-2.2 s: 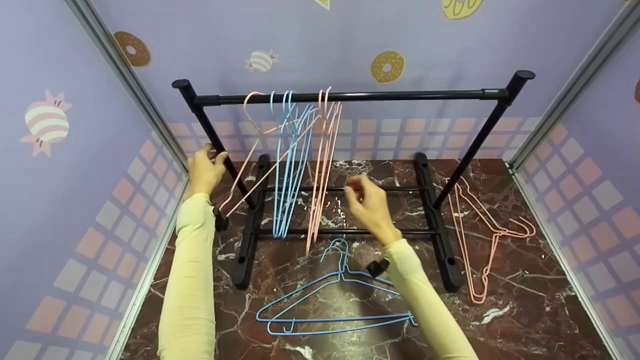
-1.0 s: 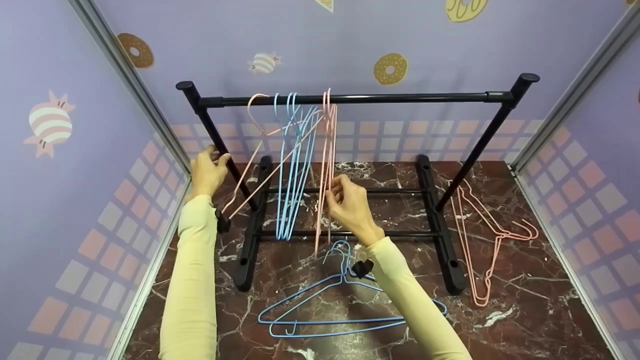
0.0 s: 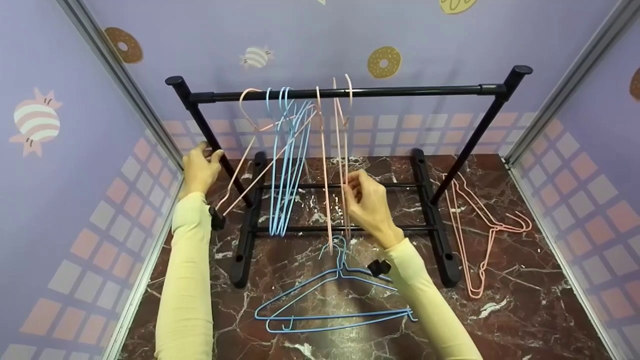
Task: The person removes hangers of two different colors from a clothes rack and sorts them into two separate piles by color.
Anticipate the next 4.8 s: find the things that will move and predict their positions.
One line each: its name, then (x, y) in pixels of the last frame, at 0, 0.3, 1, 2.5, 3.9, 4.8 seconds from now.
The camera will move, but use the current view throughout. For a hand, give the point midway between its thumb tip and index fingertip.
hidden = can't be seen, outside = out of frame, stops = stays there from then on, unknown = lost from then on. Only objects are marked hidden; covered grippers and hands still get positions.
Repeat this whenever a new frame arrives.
pink wire hanger: (342, 156) (355, 156) (388, 171) (477, 202) (496, 236) (479, 236)
right hand: (343, 181) (356, 184) (408, 202) (497, 236) (505, 262) (493, 256)

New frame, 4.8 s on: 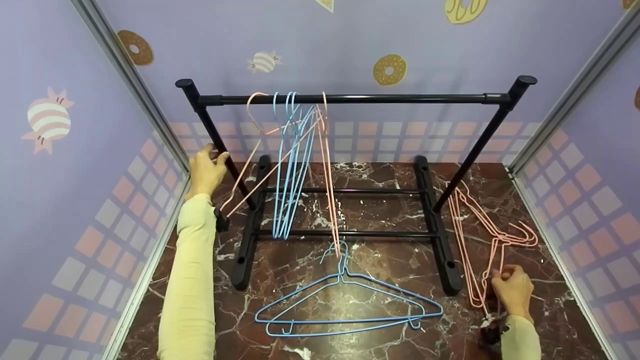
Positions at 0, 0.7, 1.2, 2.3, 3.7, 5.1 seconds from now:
pink wire hanger: (328, 170) (328, 170) (328, 170) (330, 169) (368, 164) (470, 212)
right hand: (496, 265) (430, 212) (367, 185) (329, 186) (377, 205) (503, 256)

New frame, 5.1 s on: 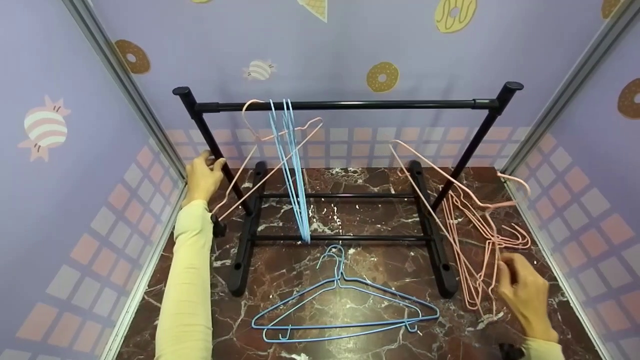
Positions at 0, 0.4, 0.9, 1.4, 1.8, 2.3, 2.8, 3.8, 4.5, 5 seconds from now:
pink wire hanger: (463, 215) (498, 238) (521, 262) (548, 258) (505, 237) (493, 237) (475, 241) stops
right hand: (496, 257) (532, 278) (569, 306) (566, 298) (521, 269) (500, 265) (489, 264) (470, 248) (377, 203) (314, 187)

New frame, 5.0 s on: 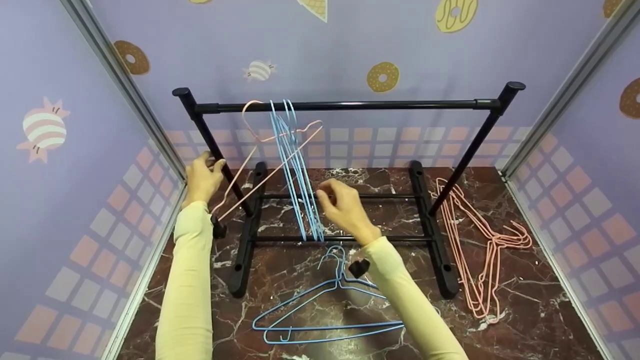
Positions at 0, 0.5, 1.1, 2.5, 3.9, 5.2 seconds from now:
blue wire hanger: (305, 172) (303, 172) (329, 162) (384, 201) (343, 293) (340, 305)
right hand: (315, 188) (300, 192) (320, 186) (407, 231) (388, 276) (386, 289)

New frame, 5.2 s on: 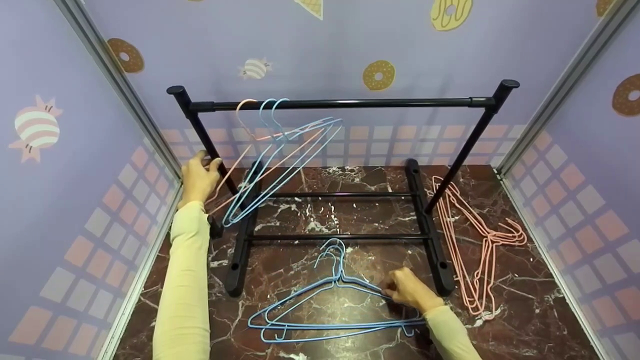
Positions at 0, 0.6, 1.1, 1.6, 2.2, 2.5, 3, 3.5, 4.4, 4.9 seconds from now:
blue wire hanger: (283, 168) (283, 168) (283, 168) (283, 168) (286, 163) (290, 161) (333, 153) (370, 164) (371, 185) (399, 206)
right hand: (382, 287) (363, 264) (313, 207) (266, 176) (258, 175) (259, 174) (308, 177) (346, 188) (396, 210) (425, 219)

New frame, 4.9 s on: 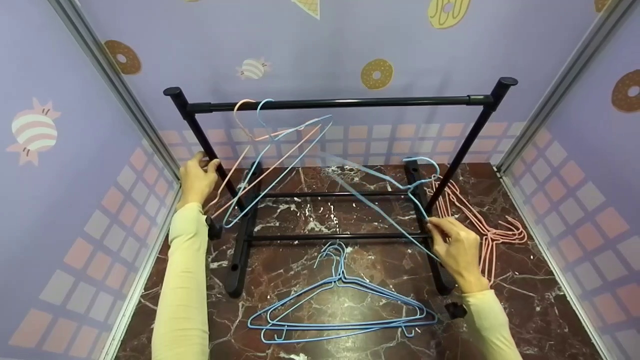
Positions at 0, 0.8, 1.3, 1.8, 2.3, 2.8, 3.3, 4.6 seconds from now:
blue wire hanger: (398, 205) (360, 252) (347, 284) (336, 302) stops
blue wire hanger: (274, 165) (274, 165) (274, 165) (274, 165) (274, 165) (274, 165) (279, 164) (370, 159)
right hand: (424, 218) (399, 246) (383, 270) (375, 281) (329, 225) (260, 185) (266, 188) (347, 201)

